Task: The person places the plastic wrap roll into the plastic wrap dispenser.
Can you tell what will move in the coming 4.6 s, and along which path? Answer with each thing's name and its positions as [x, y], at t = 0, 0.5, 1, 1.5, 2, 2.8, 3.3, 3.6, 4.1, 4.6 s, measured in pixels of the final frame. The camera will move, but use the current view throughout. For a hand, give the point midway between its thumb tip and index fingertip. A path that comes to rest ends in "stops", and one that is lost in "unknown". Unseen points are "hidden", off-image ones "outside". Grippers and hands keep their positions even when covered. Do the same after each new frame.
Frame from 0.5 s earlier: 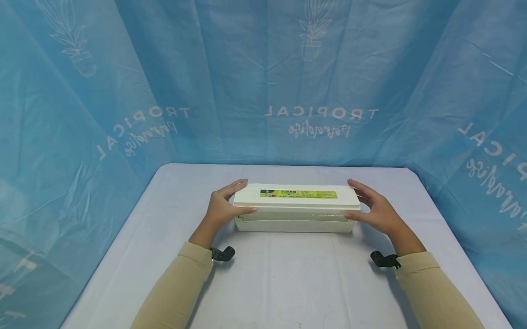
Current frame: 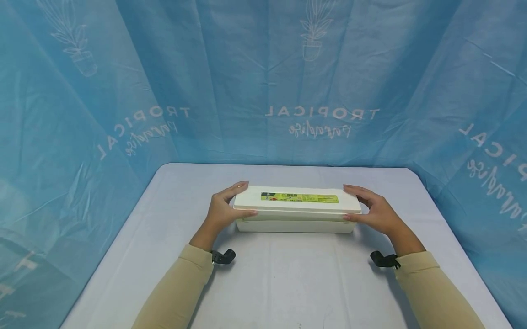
left hand: [247, 197] [246, 198] [246, 202] [247, 205] [248, 207] [247, 208] [248, 207] stops

